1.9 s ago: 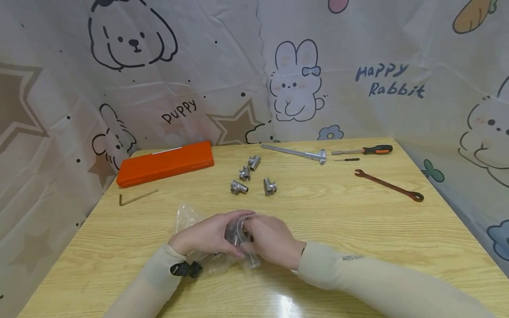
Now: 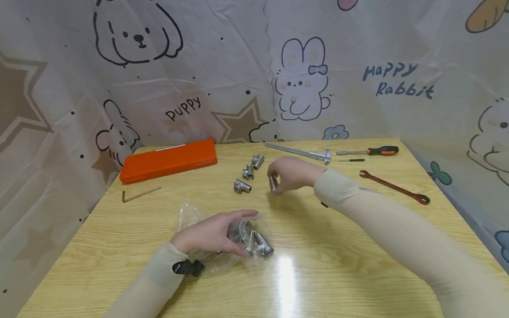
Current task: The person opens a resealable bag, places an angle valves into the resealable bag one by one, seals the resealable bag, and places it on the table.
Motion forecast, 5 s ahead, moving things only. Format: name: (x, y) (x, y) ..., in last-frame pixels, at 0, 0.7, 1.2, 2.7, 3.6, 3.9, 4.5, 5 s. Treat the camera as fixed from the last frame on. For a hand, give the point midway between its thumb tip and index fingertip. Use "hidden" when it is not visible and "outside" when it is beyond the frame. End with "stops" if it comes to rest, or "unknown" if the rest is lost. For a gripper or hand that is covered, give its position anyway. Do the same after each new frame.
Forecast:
silver angle valve: (274, 183) (266, 237) (257, 237) hidden hidden hidden hidden hidden
right hand: (271, 186) (264, 235) (256, 235) (243, 241) (265, 211) (273, 169) (259, 164) (262, 165)

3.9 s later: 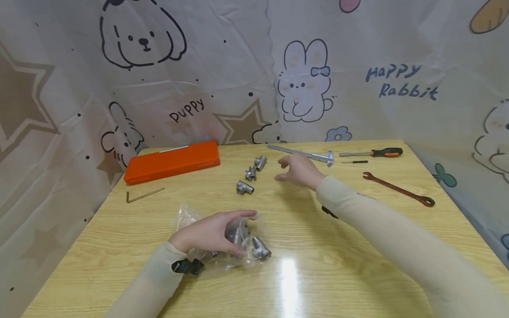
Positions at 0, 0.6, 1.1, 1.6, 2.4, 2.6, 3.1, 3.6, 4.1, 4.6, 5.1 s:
silver angle valve: (261, 163) (260, 161) (264, 163) (275, 210) (242, 235) hidden hidden hidden hidden hidden hidden
silver angle valve: (251, 174) (251, 174) (251, 174) (251, 174) (251, 174) (251, 174) (251, 174) (251, 174) (249, 173) (263, 177) (274, 209)
right hand: (276, 170) (261, 165) (265, 167) (277, 212) (245, 242) (246, 242) (266, 208) (258, 170) (251, 174) (265, 178) (276, 209)

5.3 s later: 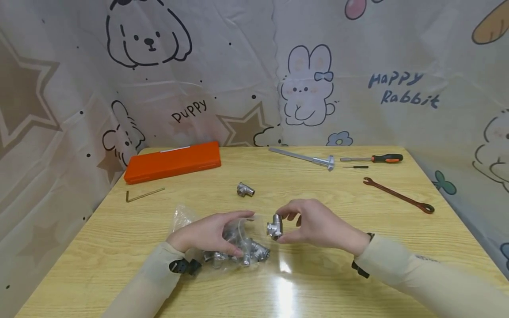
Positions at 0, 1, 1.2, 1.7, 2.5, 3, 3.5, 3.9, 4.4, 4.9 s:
silver angle valve: (275, 228) (241, 232) hidden hidden hidden hidden hidden hidden hidden hidden
silver angle valve: (245, 190) (245, 190) (245, 190) (245, 190) (245, 190) (244, 191) (264, 189) (276, 230) (253, 237) (245, 232)
right hand: (276, 227) (239, 239) (238, 239) (264, 216) (250, 179) (246, 191) (266, 193) (277, 230) (253, 238) (239, 237)

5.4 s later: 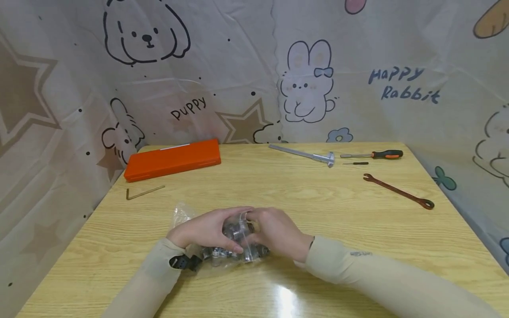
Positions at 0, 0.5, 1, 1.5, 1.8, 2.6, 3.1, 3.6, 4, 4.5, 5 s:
clear resealable plastic bag: (222, 243) (222, 243) (225, 243) (230, 244) (230, 243) (230, 243) (242, 216) (264, 198) (291, 191) stops
left hand: (249, 226) (248, 226) (250, 227) (252, 201) (262, 212) (256, 195) (236, 164) (231, 151) (250, 158) (255, 159) (250, 160)
right hand: (241, 232) (247, 228) (262, 254) (254, 262) (254, 262) (265, 250) (288, 209) (309, 168) (329, 154) (326, 155) (332, 155)

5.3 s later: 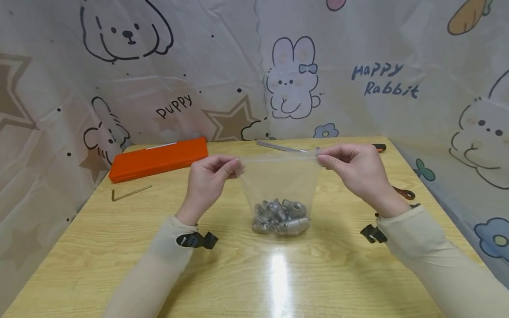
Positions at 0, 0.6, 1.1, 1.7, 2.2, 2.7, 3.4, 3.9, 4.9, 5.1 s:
right hand: (316, 158) (318, 157) (293, 151) (255, 167) (255, 166) (263, 165) (272, 166) (279, 165) (302, 164) (308, 163)

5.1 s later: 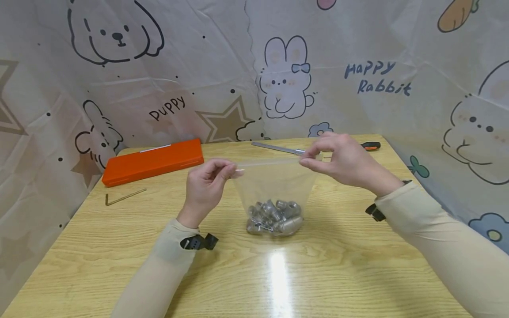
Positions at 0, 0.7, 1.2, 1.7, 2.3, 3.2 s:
clear resealable plastic bag: (274, 197) (276, 197) (276, 200) (276, 218) (271, 198) (272, 198)
left hand: (236, 168) (237, 167) (237, 171) (233, 179) (240, 153) (244, 163)
right hand: (301, 163) (316, 161) (319, 165) (320, 174) (297, 151) (291, 159)

